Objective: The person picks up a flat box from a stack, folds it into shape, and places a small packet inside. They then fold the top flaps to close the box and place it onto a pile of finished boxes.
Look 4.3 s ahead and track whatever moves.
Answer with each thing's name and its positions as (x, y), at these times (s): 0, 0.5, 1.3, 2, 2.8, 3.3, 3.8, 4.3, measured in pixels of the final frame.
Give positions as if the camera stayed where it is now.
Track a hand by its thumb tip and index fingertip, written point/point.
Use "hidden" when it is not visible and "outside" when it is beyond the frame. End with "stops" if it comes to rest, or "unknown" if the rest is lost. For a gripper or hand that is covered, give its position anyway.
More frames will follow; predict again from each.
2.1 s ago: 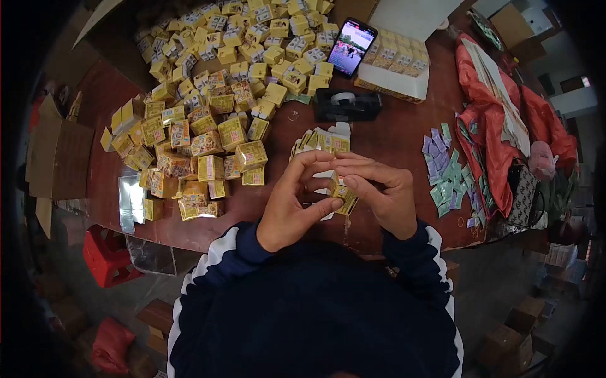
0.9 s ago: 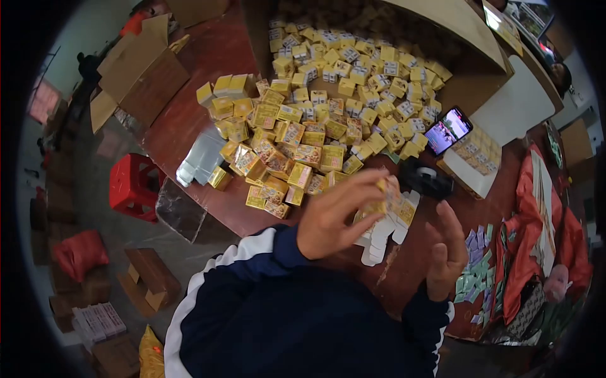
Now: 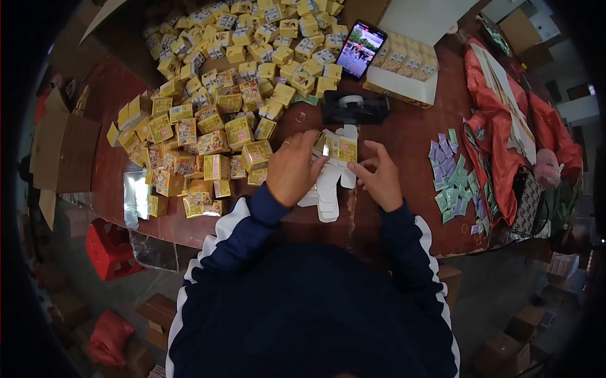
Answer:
small yellow box: (339, 148) (351, 157) (349, 196) (340, 198) (351, 200) (344, 194) (339, 188) (339, 188)
left hand: (323, 157)/(317, 133) (338, 166)/(338, 161) (343, 210)/(348, 190) (338, 220)/(337, 178) (350, 207)/(357, 189) (341, 196)/(335, 159) (343, 202)/(330, 153) (344, 201)/(331, 149)
right hand: (356, 164)/(366, 146) (362, 177)/(363, 162) (359, 226)/(350, 208) (374, 217)/(385, 178) (361, 195)/(353, 170) (349, 189)/(346, 169) (350, 193)/(346, 175) (354, 183)/(345, 171)

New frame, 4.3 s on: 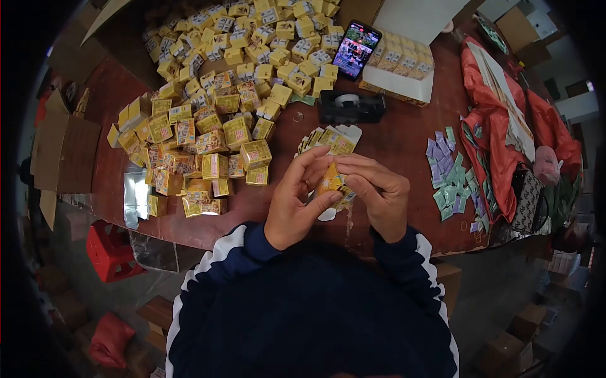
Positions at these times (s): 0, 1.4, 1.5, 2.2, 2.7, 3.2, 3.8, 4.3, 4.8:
small yellow box: (334, 184) (347, 174) (339, 179) (338, 189) (328, 174) (345, 172) (347, 171) (353, 190) (353, 193)
small purple packet: hidden hidden hidden hidden (445, 126) (366, 157) (348, 168) (356, 192) hidden
left hand: (339, 197)/(326, 146) (352, 204)/(331, 138) (346, 199)/(331, 142) (335, 209)/(336, 165) (329, 200)/(325, 159) (347, 195)/(347, 147) (345, 194)/(343, 142) (347, 209)/(352, 178) (346, 206)/(351, 193)
right hand: (349, 179)/(340, 167) (351, 200)/(368, 164) (352, 203)/(366, 166) (436, 135)/(443, 133) (445, 126)/(450, 128) (389, 152)/(393, 149) (378, 174)/(376, 149) (349, 211)/(351, 164) (360, 201)/(346, 160)

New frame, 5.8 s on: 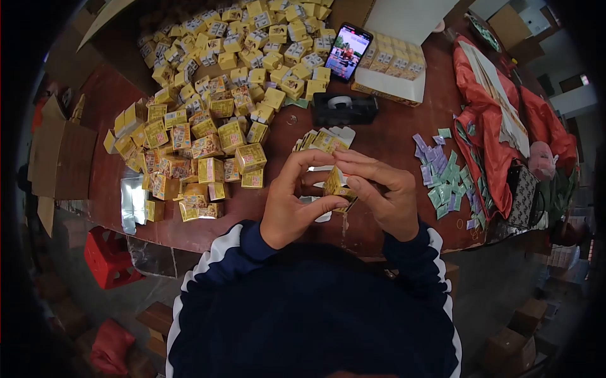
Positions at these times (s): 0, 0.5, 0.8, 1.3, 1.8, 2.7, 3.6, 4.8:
small yellow box: (341, 187) (340, 188) (339, 177) (345, 187) (344, 197) (341, 191) (338, 179) (158, 136)
left hand: (345, 202)/(328, 156) (339, 195)/(327, 162) (343, 200)/(330, 158) (345, 210)/(343, 166) (341, 215)/(343, 180) (340, 201)/(344, 173) (336, 190)/(338, 170) (317, 170)/(316, 141)
right hand: (352, 182)/(339, 164) (351, 183)/(338, 166) (371, 181)/(358, 145) (361, 168)/(355, 163) (356, 180)/(351, 171) (348, 193)/(350, 174) (345, 187)/(345, 170) (341, 154)/(353, 141)

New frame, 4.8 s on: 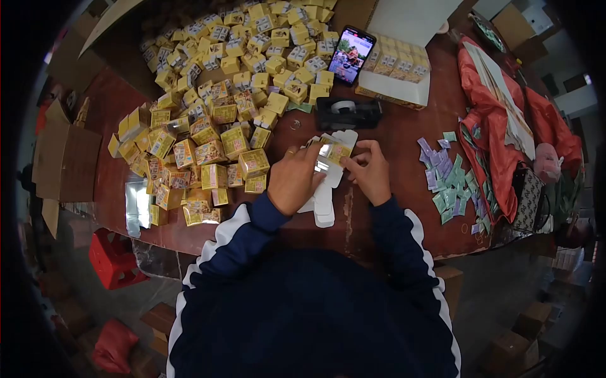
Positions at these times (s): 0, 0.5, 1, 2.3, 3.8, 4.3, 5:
small yellow box: (334, 152) (345, 160) (341, 173) (333, 201) (346, 196) (341, 208) (331, 198)
left hand: (321, 176)/(319, 147) (330, 165)/(326, 159) (332, 189)/(324, 191) (336, 209)/(329, 198) (340, 222)/(343, 176) (338, 226)/(345, 202) (335, 208)/(327, 184)
right hand: (345, 159)/(356, 146) (362, 167)/(371, 148) (355, 184)/(360, 156) (402, 211)/(411, 172) (352, 212)/(354, 169) (347, 209)/(341, 182) (342, 205)/(334, 183)

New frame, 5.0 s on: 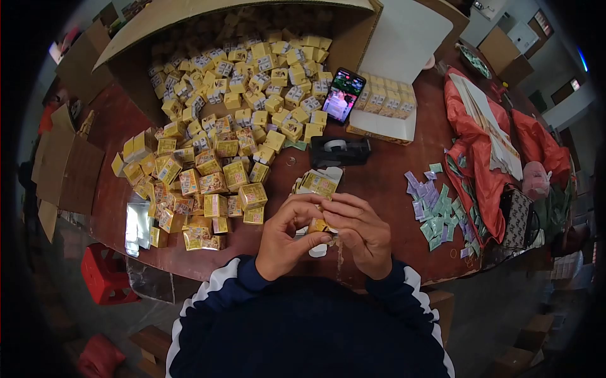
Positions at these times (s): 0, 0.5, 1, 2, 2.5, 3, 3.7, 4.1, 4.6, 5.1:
small yellow box: (323, 227) (330, 232) (329, 233) (334, 218) (351, 209) (332, 210) (326, 215) (336, 212) (331, 209) (343, 224)
left hand: (327, 236)/(320, 215) (335, 244)/(332, 221) (334, 241)/(332, 220) (336, 233)/(322, 176) (333, 241)/(312, 170) (330, 232)/(321, 185) (323, 237)/(318, 192) (330, 235)/(326, 189) (330, 231)/(327, 184) (334, 245)/(342, 209)
right hand: (333, 233)/(326, 214) (339, 223)/(336, 210) (338, 222)/(334, 214) (341, 230)/(333, 200) (362, 218)/(362, 195) (338, 230)/(346, 198) (411, 177)/(415, 175) (402, 173)/(405, 170) (346, 208)/(346, 190) (340, 243)/(341, 195)

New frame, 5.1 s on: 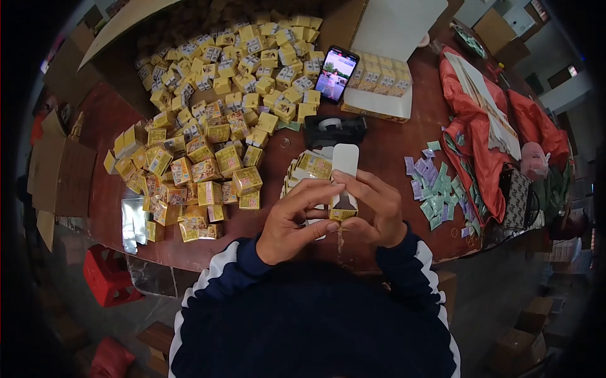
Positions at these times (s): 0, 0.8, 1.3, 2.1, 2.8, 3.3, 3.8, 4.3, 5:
small yellow box: (342, 205) (337, 213) (334, 209) (340, 209) (328, 206) (166, 126) (193, 121) stops
small yellow box: (316, 165) (316, 165) (316, 165) (316, 165) (316, 165) (316, 165) (316, 167) (317, 167) (331, 184)
left hand: (334, 227)/(340, 188) (331, 223)/(329, 189) (332, 220)/(321, 174) (336, 219)/(325, 170) (325, 214)/(326, 197) (170, 135)/(169, 121) (308, 197)/(302, 163) (309, 194)/(300, 155) (320, 187)/(315, 186)
right hand: (339, 225)/(339, 174) (342, 208)/(331, 187) (338, 210)/(329, 195) (342, 193)/(333, 185) (331, 205)/(325, 195) (354, 187)/(351, 162) (327, 175)/(339, 163) (329, 173)/(337, 162) (349, 184)/(354, 162)

